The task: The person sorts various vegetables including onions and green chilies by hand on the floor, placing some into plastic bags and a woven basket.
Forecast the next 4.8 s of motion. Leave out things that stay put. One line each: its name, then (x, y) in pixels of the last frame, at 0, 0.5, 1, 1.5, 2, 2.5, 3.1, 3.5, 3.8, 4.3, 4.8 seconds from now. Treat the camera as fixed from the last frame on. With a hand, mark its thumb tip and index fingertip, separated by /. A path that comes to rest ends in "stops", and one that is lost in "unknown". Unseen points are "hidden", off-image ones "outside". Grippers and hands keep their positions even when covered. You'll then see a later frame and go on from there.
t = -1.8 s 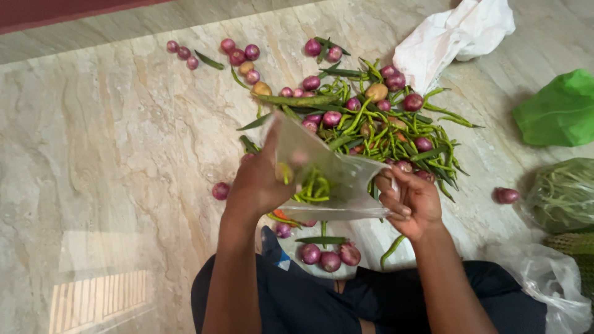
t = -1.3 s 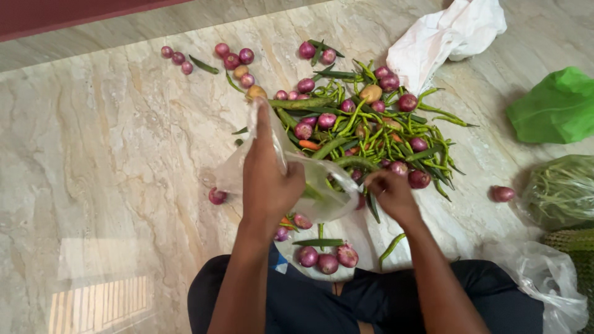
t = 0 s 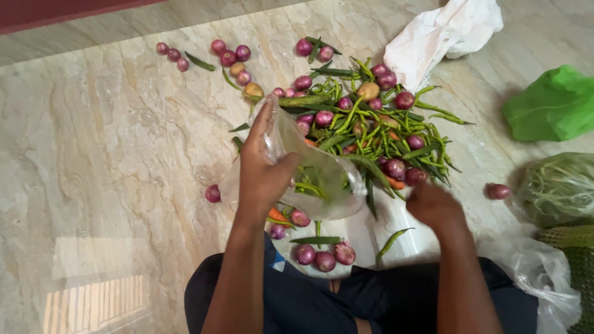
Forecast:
clear plastic bag of green chilies: (316, 176) (317, 180) (317, 194) (295, 227) (277, 187) (277, 195) (271, 192) (271, 197) (277, 188) (268, 184) (282, 189)
curved green chili: (392, 241) (406, 234) hidden hidden hidden hidden hidden hidden hidden hidden hidden
thick green pod: hidden hidden hidden (338, 186) (339, 196) (436, 157) (436, 157) (436, 157) hidden hidden hidden
long hooked green pod: (371, 169) (371, 169) (371, 169) (371, 169) (371, 169) (352, 162) (430, 179) stops
large curved green pod: (334, 141) (334, 141) (334, 141) (334, 141) (334, 141) (334, 141) (334, 141) (328, 176) (432, 146) (442, 172) (442, 172)
dark green okra: hidden hidden hidden (343, 197) (356, 200) (433, 200) (407, 266) stops
red onion: hidden hidden hidden (357, 199) (360, 210) (365, 223) (366, 267) stops
left hand: (293, 154)/(272, 97) (299, 159)/(293, 110) (308, 186)/(325, 135) (274, 207)/(300, 158) (247, 172)/(265, 118) (253, 165)/(264, 109) (244, 165)/(250, 110) (244, 158)/(251, 112) (245, 154)/(242, 109) (238, 146)/(229, 102) (262, 154)/(253, 103)
right hand: (408, 199)/(414, 200) (398, 221)/(400, 211) (376, 176)/(339, 163) (360, 192)/(358, 169) (364, 211)/(358, 184) (367, 179)/(376, 148) (355, 178)/(343, 156) (352, 183)/(342, 163) (397, 158)/(416, 138) (324, 203)/(316, 183) (363, 202)/(360, 187)

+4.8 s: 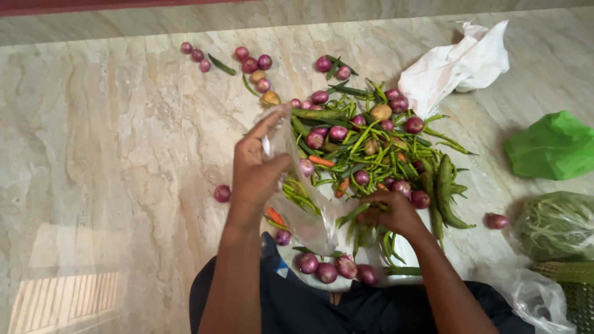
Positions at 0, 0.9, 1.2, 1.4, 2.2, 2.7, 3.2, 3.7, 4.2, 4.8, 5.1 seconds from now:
clear plastic bag of green chilies: (302, 193) (335, 240) (336, 244) (335, 235) (339, 212) (315, 182) (313, 186) (338, 208) (336, 249) (347, 223) (345, 199)
handful of green chilies: (364, 212) (428, 258) (359, 231) (343, 231) hidden hidden hidden hidden hidden hidden hidden
handful of long green chilies: hidden hidden hidden hidden hidden hidden (368, 198) (443, 212) (372, 255) (344, 230) hidden
left hand: (287, 158)/(284, 110) (352, 218)/(375, 171) (354, 227)/(378, 177) (353, 224)/(376, 174) (326, 210)/(349, 158) (279, 165)/(272, 115) (286, 171)/(283, 120) (320, 200)/(330, 140) (354, 243)/(385, 193) (344, 213)/(359, 164) (338, 181)/(336, 132)
right hand: (366, 217)/(364, 203) (434, 237)/(423, 239) (363, 204)/(355, 208) (357, 202)/(350, 190) (347, 209)/(349, 177) (361, 213)/(361, 194) (366, 208)/(360, 197) (448, 207)/(455, 196) (348, 229)/(342, 228) (356, 196)/(346, 186) (340, 290)/(336, 298)

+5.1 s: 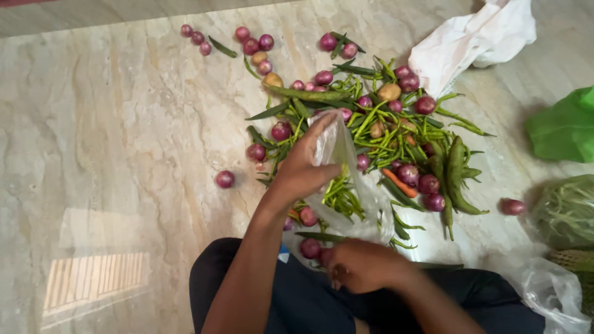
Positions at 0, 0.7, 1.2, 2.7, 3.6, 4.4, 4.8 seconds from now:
clear plastic bag of green chilies: (345, 186) (341, 177) (337, 174) (341, 192) (335, 170) (334, 169) (348, 180)
small bunch of green chilies: hidden hidden (384, 214) (353, 194) hidden hidden hidden
few curved green chilies: hidden hidden hidden (355, 244) (336, 228) (384, 226) (406, 199)
left hand: (338, 166)/(335, 113) (320, 157)/(315, 111) (314, 156)/(307, 111) (336, 198)/(371, 152) (299, 145)/(299, 105) (306, 152)/(313, 115) (328, 178)/(356, 134)
right hand: (341, 277)/(337, 285) (334, 254)/(336, 251) (387, 220)/(389, 209) (352, 196)/(353, 179) (351, 230)/(348, 225) (374, 229)/(368, 227) (410, 194)/(396, 183)

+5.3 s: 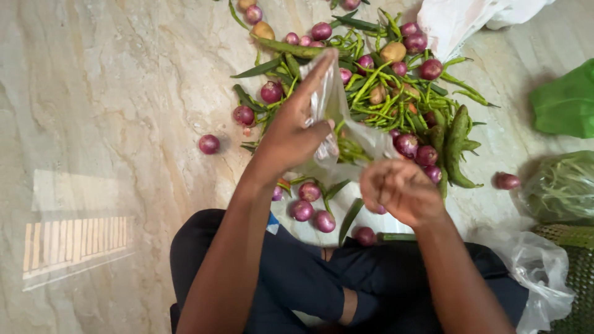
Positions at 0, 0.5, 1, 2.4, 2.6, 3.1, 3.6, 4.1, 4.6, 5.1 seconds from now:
clear plastic bag of green chilies: (345, 139) (343, 131) (345, 134) (339, 131) (339, 135) (338, 136) (342, 138) (346, 158) (351, 163) (341, 119)
bunch of slender green chilies: hidden hidden (329, 188) (337, 194) (338, 197) (316, 201) (369, 199) (400, 182) hidden hidden
left hand: (326, 126)/(332, 53) (320, 118)/(315, 43) (321, 119)/(317, 45) (314, 117)/(308, 45) (319, 117)/(311, 45) (321, 118)/(314, 43) (322, 118)/(322, 47) (340, 155)/(375, 99) (347, 171)/(389, 114) (341, 126)/(333, 45)
right hand: (394, 178)/(367, 175) (322, 199)/(318, 175) (328, 197)/(330, 187) (344, 194)/(334, 170) (342, 207)/(324, 171) (336, 220)/(313, 202) (359, 217)/(346, 207) (418, 182)/(419, 170) (347, 169)/(339, 146) (398, 167)/(369, 130)

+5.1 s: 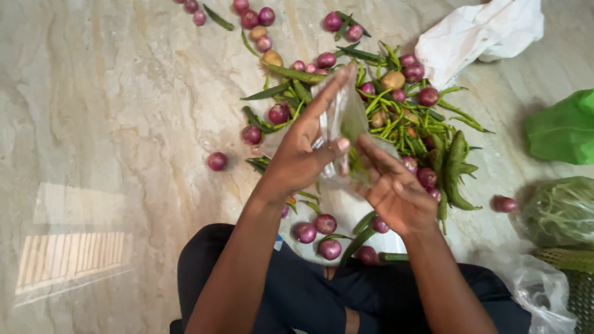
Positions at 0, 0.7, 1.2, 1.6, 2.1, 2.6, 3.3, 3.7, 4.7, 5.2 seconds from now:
clear plastic bag of green chilies: (345, 139) (297, 120) (300, 120) (306, 119) (308, 118) (309, 118) (309, 136) (333, 151) (360, 170) (343, 160)
bunch of slender green chilies: hidden (323, 169) (323, 169) (323, 169) (323, 169) (326, 163) (329, 180) (340, 197) (409, 175) hidden
left hand: (346, 146)/(339, 73) (302, 102)/(266, 41) (301, 105)/(264, 44) (303, 106)/(266, 43) (304, 109)/(268, 46) (307, 108)/(272, 43) (305, 125)/(282, 50) (342, 142)/(335, 69) (352, 185)/(376, 127) (332, 150)/(338, 100)
right hand: (399, 184)/(371, 150) (295, 231)/(286, 203) (311, 211)/(317, 205) (297, 222)/(290, 208) (306, 218)/(307, 220) (324, 199)/(320, 169) (335, 195)/(331, 181) (351, 206)/(340, 192) (411, 164)/(401, 157) (369, 175)/(357, 162)

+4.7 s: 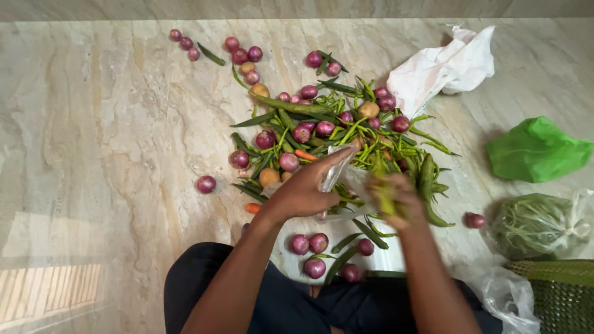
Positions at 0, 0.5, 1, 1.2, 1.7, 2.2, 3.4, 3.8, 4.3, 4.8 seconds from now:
clear plastic bag of green chilies: (339, 186) (325, 179) (304, 190) (309, 193) (309, 196) (312, 199) (320, 185) (313, 176) (309, 182) (318, 180)
handful of green chilies: hidden hidden hidden hidden (357, 181) (386, 176) (318, 198) hidden hidden hidden
left hand: (332, 199)/(352, 148) (314, 168)/(319, 126) (277, 156)/(285, 125) (286, 159)/(299, 130) (290, 157)/(301, 130) (302, 163)/(312, 130) (317, 171)/(325, 129) (309, 160)/(307, 112) (310, 164)/(318, 121) (304, 158)/(309, 115)
right hand: (385, 183)/(377, 177) (349, 194)/(338, 183) (347, 193)/(353, 166) (353, 196)/(357, 164) (361, 191)/(360, 184) (395, 170)/(389, 159) (321, 215)/(308, 186) (323, 190)/(315, 174) (331, 184)/(326, 171) (290, 254)/(293, 252)

